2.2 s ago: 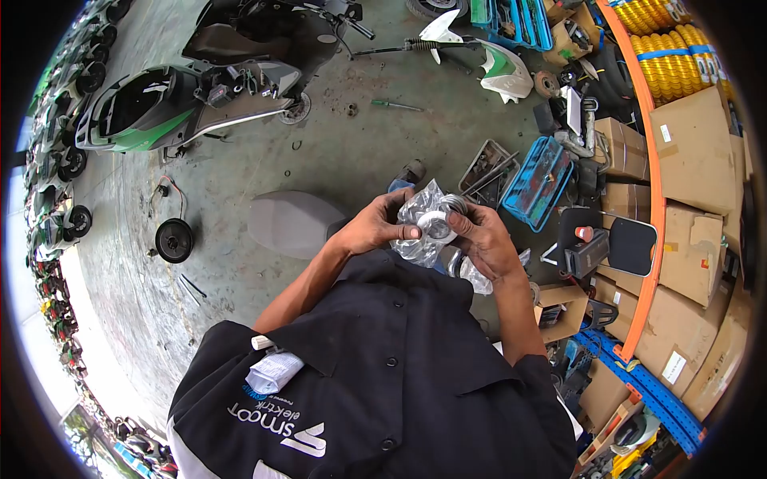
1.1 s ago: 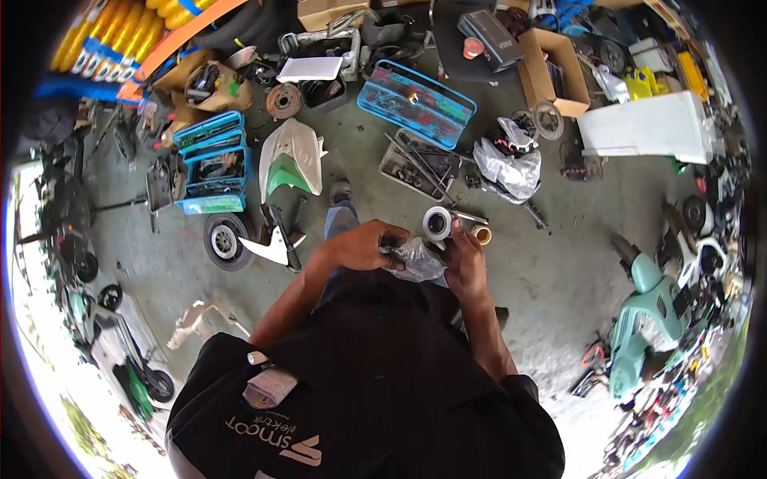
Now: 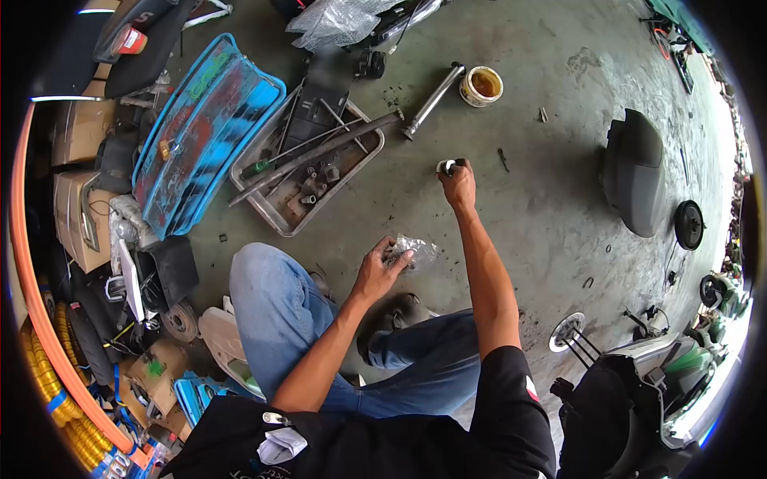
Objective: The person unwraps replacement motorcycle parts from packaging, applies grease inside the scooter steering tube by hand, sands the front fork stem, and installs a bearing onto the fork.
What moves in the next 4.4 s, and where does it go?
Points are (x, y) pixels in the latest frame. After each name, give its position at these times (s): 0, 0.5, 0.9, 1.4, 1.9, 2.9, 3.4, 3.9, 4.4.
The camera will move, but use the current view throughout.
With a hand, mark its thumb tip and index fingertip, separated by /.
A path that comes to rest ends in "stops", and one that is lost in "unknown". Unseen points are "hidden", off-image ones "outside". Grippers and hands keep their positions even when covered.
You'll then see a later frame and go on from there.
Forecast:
clear plastic parts bag: (411, 253) (428, 217) (424, 213) (419, 210) (416, 207) (420, 193) (411, 219) (415, 201) (417, 211)
larger steel bearing race: hidden (484, 191) (455, 177) (434, 184) (431, 179) stops
smaller steel bearing race: hidden (485, 191) (469, 184) (492, 192) (483, 200) (460, 191) (441, 195) stops
left hand: (411, 252)/(404, 251) (457, 201)/(459, 192) (456, 199)/(459, 162) (442, 192)/(425, 176) (440, 190)/(423, 159) (421, 193)/(419, 185) (413, 209)/(409, 206) (415, 213)/(412, 204) (419, 224)/(418, 213)
right hand: (438, 174)/(447, 171) (498, 195)/(481, 194) (464, 179)/(456, 185) (504, 190)/(492, 187) (499, 200)/(492, 200) (457, 191)/(447, 195) (436, 195)/(423, 203) (432, 201)/(424, 208) (422, 236)/(429, 229)

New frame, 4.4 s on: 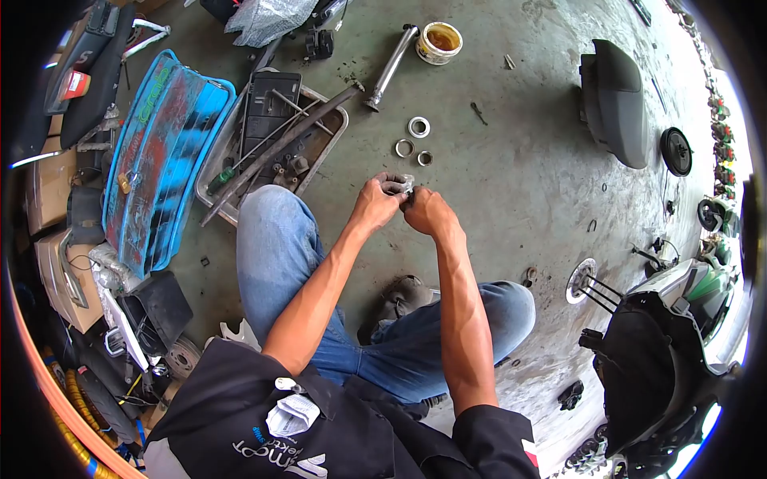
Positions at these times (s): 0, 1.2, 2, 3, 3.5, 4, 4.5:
clear plastic parts bag: (399, 184) (335, 159) (324, 162) stops
white tub of grease: (439, 43) (439, 43) (439, 43) (439, 43) (439, 43) (436, 42) (524, 131)
left hand: (404, 195)/(400, 184) (331, 165)/(306, 160) (373, 147)/(374, 122) (341, 238)/(348, 222) (305, 240)/(307, 221) (289, 149)/(293, 133) (561, 103)/(558, 109)
right hand: (411, 207)/(416, 199) (347, 172)/(348, 153) (471, 297)/(467, 301) (439, 244)/(443, 242) (472, 165)/(462, 147) (422, 47)/(455, 15) (552, 220)/(622, 144)

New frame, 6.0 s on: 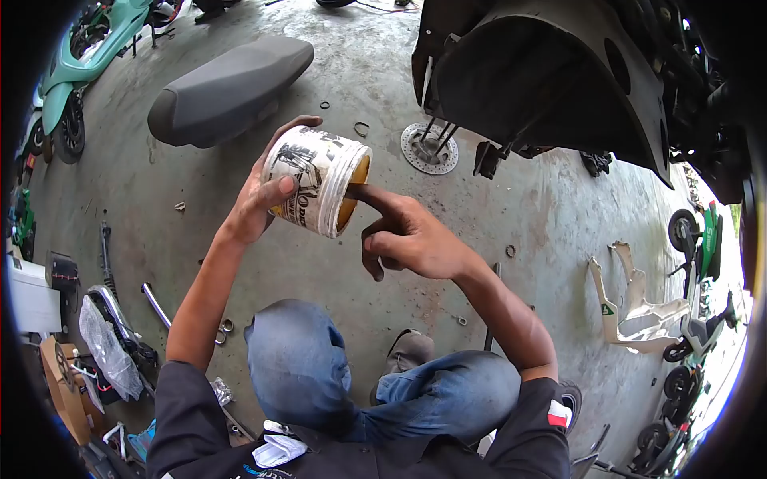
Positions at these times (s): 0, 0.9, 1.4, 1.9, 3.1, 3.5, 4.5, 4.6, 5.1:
white tub of grease: (316, 181) (309, 177) (283, 168) (290, 158) (296, 150) (308, 147) (354, 177) (349, 174) (330, 188)
left hand: (292, 182)/(314, 122) (301, 152)/(328, 149) (272, 146)/(304, 142) (287, 134)/(318, 141) (298, 128)/(326, 141) (311, 125)/(340, 137) (398, 179)/(363, 122) (391, 184)/(358, 123) (346, 203)/(339, 142)
right hand: (370, 253)/(338, 213) (494, 196)/(478, 160) (571, 66)/(585, 52) (591, 75)/(582, 43) (551, 64)/(588, 52) (609, 95)/(607, 62) (422, 222)/(424, 177) (413, 221)/(408, 178) (405, 262)/(380, 236)

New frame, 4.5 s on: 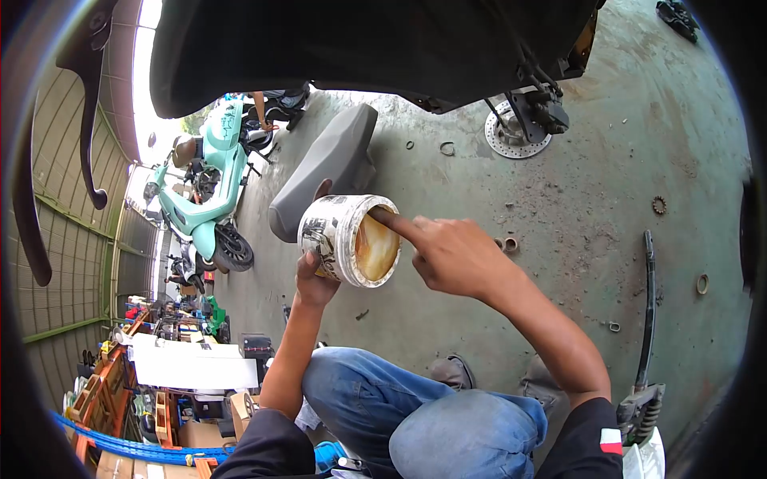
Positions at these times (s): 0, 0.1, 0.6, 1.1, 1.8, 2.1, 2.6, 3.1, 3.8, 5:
left hand: (308, 252)/(322, 197) (310, 257)/(321, 200) (315, 275)/(326, 218) (319, 245)/(333, 204) (307, 237)/(320, 199) (308, 237)/(324, 199) (310, 241)/(326, 201) (317, 246)/(332, 203) (323, 245)/(338, 203) (321, 252)/(340, 211)
right hand: (424, 255)/(386, 214) (423, 255)/(384, 219) (402, 307)/(376, 287) (496, 126)/(453, 100) outside outside outside outside outside outside

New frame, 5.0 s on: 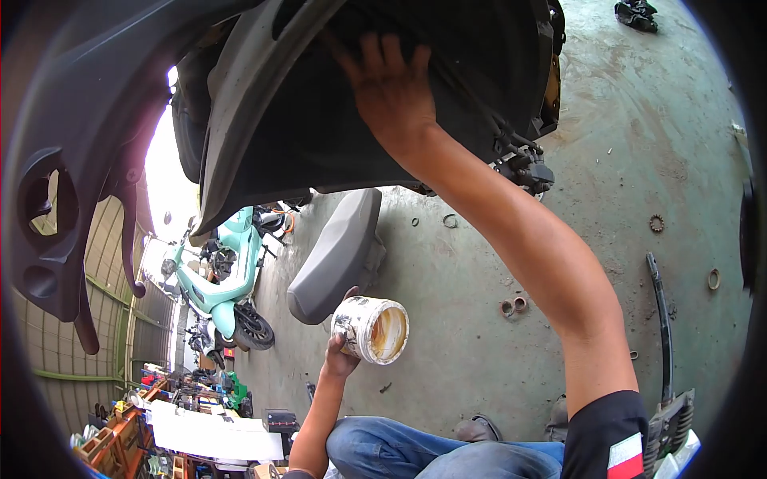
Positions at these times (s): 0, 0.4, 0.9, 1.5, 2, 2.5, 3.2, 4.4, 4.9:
right hand: (368, 80)/(327, 34) (367, 72)/(330, 31) (286, 108)/(303, 55) (342, 108)/(339, 48) (390, 21)/(371, 21) (293, 55)/(271, 47) (377, 59)/(334, 28) (328, 60)/(312, 64) (331, 98)/(340, 41)

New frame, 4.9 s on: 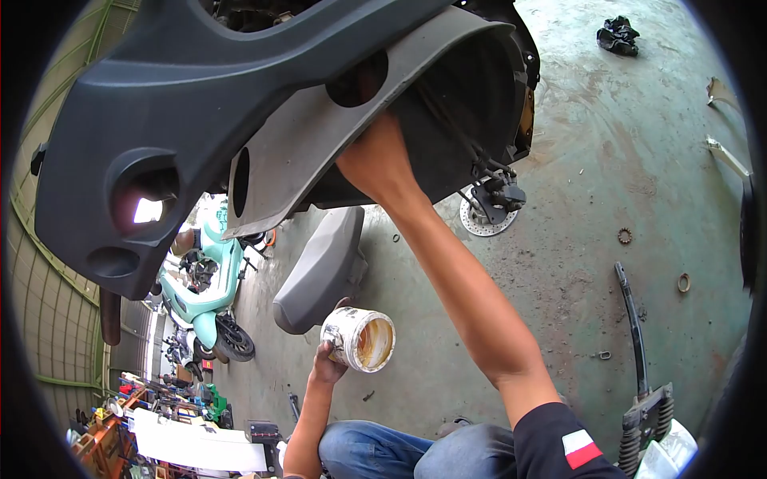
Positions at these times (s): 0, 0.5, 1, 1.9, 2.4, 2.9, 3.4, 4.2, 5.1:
white tub of grease: (358, 339) (350, 337) (396, 343) (379, 361) hidden hidden hidden hidden outside
left hand: (326, 345)/(342, 309) (315, 341)/(333, 311) (361, 351)/(388, 341) (378, 376)/(351, 385) (499, 330)/(511, 316) (547, 333)/(570, 316) (558, 346)/(574, 326) (569, 353)/(581, 332) unknown
right hand: (340, 129)/(350, 79) (308, 194)/(303, 167) (466, 364)/(467, 332) (512, 366)/(509, 343) (516, 401)/(531, 362) unknown

